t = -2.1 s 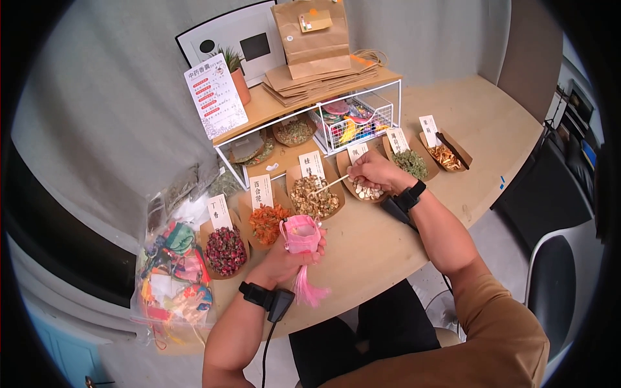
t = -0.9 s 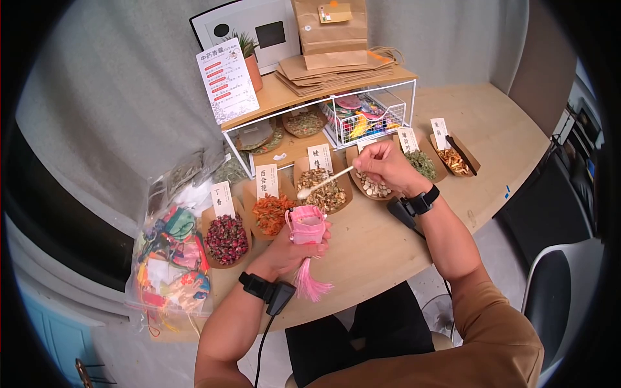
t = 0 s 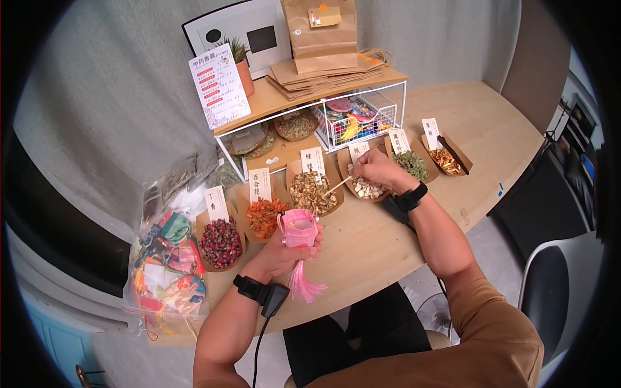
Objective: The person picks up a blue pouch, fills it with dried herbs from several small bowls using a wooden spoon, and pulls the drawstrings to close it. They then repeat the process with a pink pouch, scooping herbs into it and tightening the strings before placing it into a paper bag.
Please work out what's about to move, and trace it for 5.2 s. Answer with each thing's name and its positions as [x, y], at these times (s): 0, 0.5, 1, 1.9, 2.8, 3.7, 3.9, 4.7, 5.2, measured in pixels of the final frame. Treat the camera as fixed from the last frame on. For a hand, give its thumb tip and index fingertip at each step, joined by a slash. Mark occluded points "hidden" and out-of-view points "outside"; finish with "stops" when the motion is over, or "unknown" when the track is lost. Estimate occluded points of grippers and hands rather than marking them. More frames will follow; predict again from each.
small wooden spoon: [337, 186] [333, 183] [334, 175] [319, 183] [342, 187] [335, 182] [335, 179] [320, 200] [332, 167]
right hand: [353, 173]/[360, 176] [351, 171]/[360, 175] [352, 166]/[363, 170] [347, 165]/[356, 171] [358, 169]/[366, 172] [351, 170]/[364, 174] [352, 168]/[365, 172] [342, 178]/[353, 183] [355, 153]/[364, 158]

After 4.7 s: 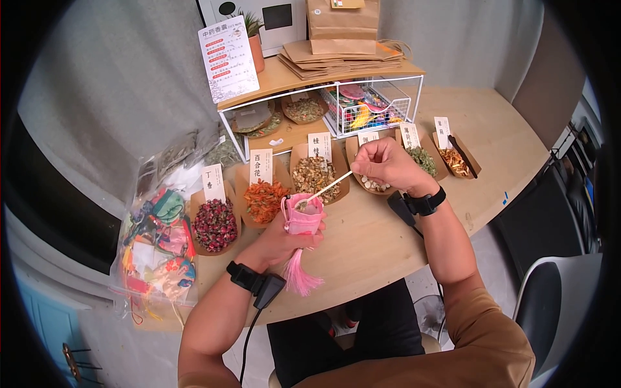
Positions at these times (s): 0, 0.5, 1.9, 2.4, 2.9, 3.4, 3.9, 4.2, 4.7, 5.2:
small wooden spoon: [327, 187] [342, 154] [342, 166] [343, 159] [335, 174] [332, 167] [348, 173] [340, 177] [339, 170] [338, 161]
right hand: [353, 166]/[364, 172] [367, 141]/[377, 148] [358, 155]/[372, 164] [362, 150]/[368, 159] [358, 157]/[370, 167] [364, 149]/[373, 158] [365, 156]/[375, 162] [354, 164]/[366, 171] [356, 158]/[369, 165] [362, 149]/[372, 159]

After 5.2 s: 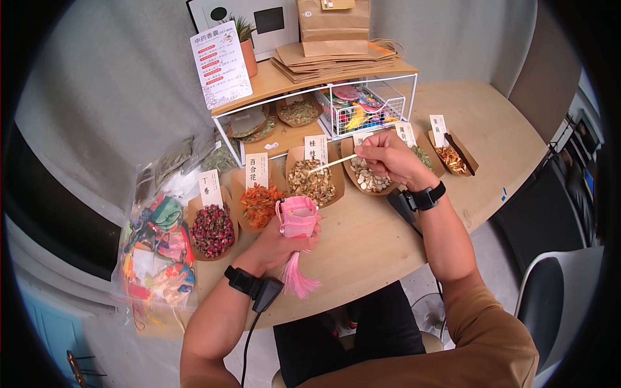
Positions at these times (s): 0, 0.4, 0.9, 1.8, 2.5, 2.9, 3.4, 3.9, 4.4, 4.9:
small wooden spoon: [332, 164] [323, 181] [343, 173] [335, 168] [321, 187] [337, 157] [337, 180] [333, 174] [332, 166] [324, 186]
right hand: [356, 151]/[366, 161] [352, 160]/[356, 164] [361, 158]/[369, 162] [353, 158]/[365, 166] [349, 167]/[358, 173] [360, 146]/[370, 152] [353, 167]/[364, 173] [351, 162]/[363, 168] [355, 154]/[367, 161] [351, 166]/[358, 170]

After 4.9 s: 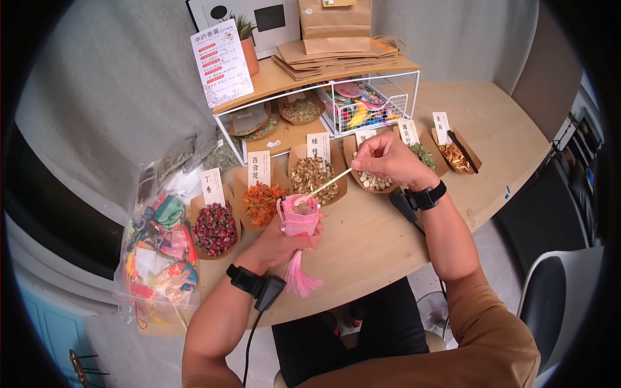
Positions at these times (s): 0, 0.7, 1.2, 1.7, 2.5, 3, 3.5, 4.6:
pink drawstring pouch with tassel: [300, 216] [285, 214] [287, 216] [297, 220] [294, 218] [296, 219] [297, 219] [298, 225]
small wooden spoon: [326, 184] [341, 154] [339, 156] [337, 158] [339, 167] [339, 176] stops
left hand: [315, 240]/[319, 212] [303, 241]/[311, 212] [304, 241]/[310, 212] [312, 245]/[317, 211] [310, 242]/[316, 216] [310, 244]/[315, 217] [311, 245]/[317, 217] [314, 249]/[317, 217]
right hand: [354, 164]/[361, 168] [364, 142]/[373, 149] [363, 145]/[372, 151] [359, 147]/[373, 153] [359, 155]/[371, 161] [359, 164]/[366, 169] [347, 232]/[340, 228] [354, 176]/[364, 171]

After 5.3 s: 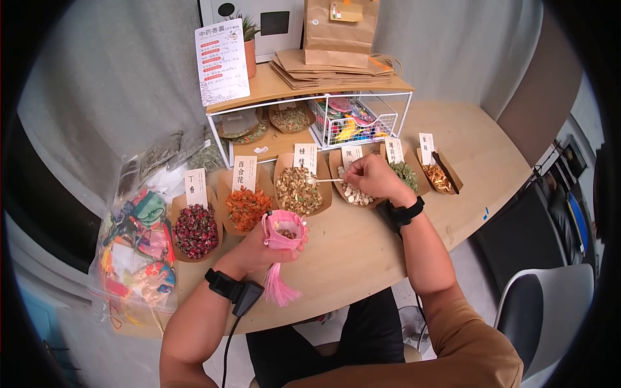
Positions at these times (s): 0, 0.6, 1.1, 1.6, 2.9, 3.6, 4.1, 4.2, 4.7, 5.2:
small wooden spoon: [327, 180] [322, 190] [322, 184] [323, 177] [330, 172] [320, 190] [321, 184] [321, 184] [319, 182] [306, 200]
right hand: [347, 179]/[351, 180] [338, 187]/[348, 191] [339, 181]/[350, 189] [340, 175]/[348, 185] [351, 167]/[353, 171] [337, 184]/[344, 190] [339, 179]/[342, 188] [338, 178]/[342, 188] [339, 175]/[342, 187] [330, 190]/[335, 194]

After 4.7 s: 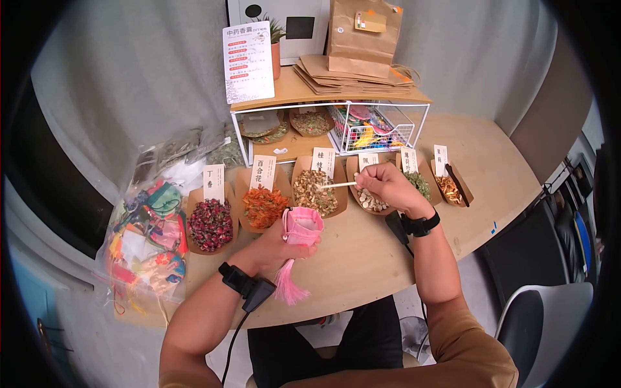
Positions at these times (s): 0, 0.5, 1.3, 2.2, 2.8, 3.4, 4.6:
small wooden spoon: [337, 185] [323, 202] [344, 196] [336, 195] [337, 186] [331, 197] [346, 189]
right hand: [357, 180]/[359, 192] [348, 193]/[352, 198] [360, 188]/[368, 194] [348, 189]/[361, 200] [351, 180]/[360, 193] [350, 187]/[362, 196] [363, 181]/[371, 187]

